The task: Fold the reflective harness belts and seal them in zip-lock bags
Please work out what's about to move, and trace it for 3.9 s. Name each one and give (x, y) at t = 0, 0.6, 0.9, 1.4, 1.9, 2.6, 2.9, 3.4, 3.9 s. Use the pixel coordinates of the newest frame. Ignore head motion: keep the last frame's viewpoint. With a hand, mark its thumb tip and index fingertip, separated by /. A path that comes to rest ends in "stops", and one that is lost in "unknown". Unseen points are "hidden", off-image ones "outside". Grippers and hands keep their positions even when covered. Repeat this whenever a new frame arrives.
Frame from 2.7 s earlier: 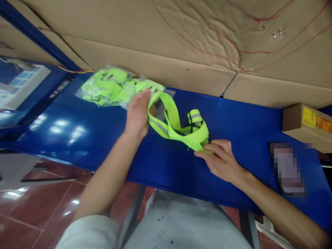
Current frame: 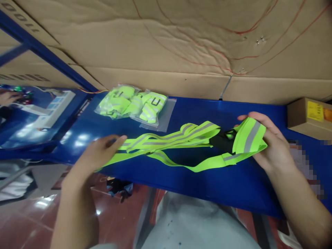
neon yellow reflective harness belt: (182, 140) (198, 151) (191, 149) (186, 158) (185, 156) (185, 154) (185, 152) stops
left hand: (125, 144)/(125, 144) (209, 135)/(207, 133) (202, 130)/(197, 136) (216, 153)/(212, 142) (212, 149)/(211, 142) (214, 153)/(211, 137) (212, 150)/(208, 142) (212, 147)/(208, 137) (212, 154)/(214, 145)
right hand: (253, 126)/(248, 116) (237, 128)/(228, 131) (239, 134)/(244, 114) (222, 140)/(216, 137) (217, 143)/(213, 140) (221, 144)/(218, 140) (215, 148)/(213, 143) (220, 147)/(218, 141) (220, 149)/(217, 145)

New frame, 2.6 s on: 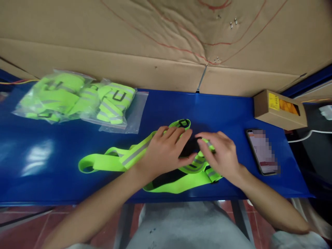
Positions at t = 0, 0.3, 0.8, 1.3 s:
left hand: (194, 152)/(190, 135) (191, 149)/(187, 140) (191, 146)/(186, 136) (191, 154)/(193, 144)
right hand: (201, 143)/(196, 138) (194, 147)/(192, 142) (200, 145)/(197, 139) (199, 148)/(196, 144)

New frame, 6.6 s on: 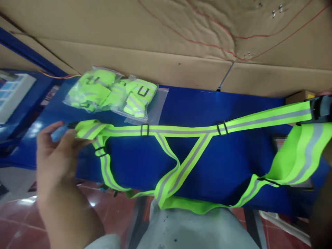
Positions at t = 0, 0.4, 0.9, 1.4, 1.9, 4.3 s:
neon yellow reflective harness belt: (183, 156) (183, 155) (182, 154) (181, 154) (180, 154) (207, 117)
left hand: (81, 132)/(64, 124) (105, 138)/(78, 121) (107, 137)/(88, 121) (109, 143)/(86, 128) (149, 140)/(147, 123) unknown

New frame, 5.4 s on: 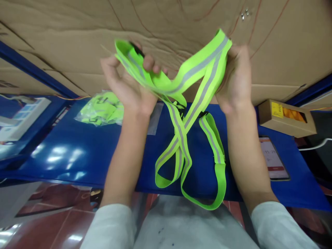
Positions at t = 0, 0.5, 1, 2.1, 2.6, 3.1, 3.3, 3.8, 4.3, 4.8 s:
neon yellow reflective harness belt: (184, 121) (185, 161) (186, 162) (178, 141) (175, 102) (170, 134) (175, 138) (180, 139) (180, 138) (183, 138)
left hand: (116, 54)/(138, 55) (162, 135)/(163, 140) (174, 127)/(171, 123) (139, 100)/(146, 104) (4, 89)/(30, 86) (43, 135)/(33, 125) (134, 134)/(142, 124) (172, 128)/(179, 115) (172, 129)/(181, 116) (172, 130)/(175, 111)
right hand: (225, 46)/(214, 55) (183, 169)/(188, 172) (202, 130)/(212, 128) (272, 99)/(264, 96) unknown

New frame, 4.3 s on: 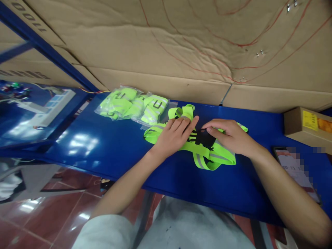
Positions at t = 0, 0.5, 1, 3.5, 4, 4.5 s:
neon yellow reflective harness belt: (195, 142) (198, 142) (197, 142) (148, 84) (161, 123) (170, 139)
left hand: (186, 131)/(198, 118) (187, 132)/(193, 113) (184, 136)/(195, 128) unknown
right hand: (206, 128)/(199, 131) (207, 128)/(201, 131) (205, 130)/(199, 133) (184, 169)/(179, 167) (234, 148)/(223, 136) (259, 129)/(249, 127)

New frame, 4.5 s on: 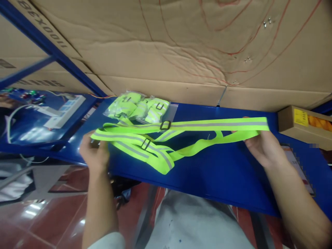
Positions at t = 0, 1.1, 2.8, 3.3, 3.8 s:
neon yellow reflective harness belt: (171, 137) (175, 145) (171, 143) (170, 141) (172, 139)

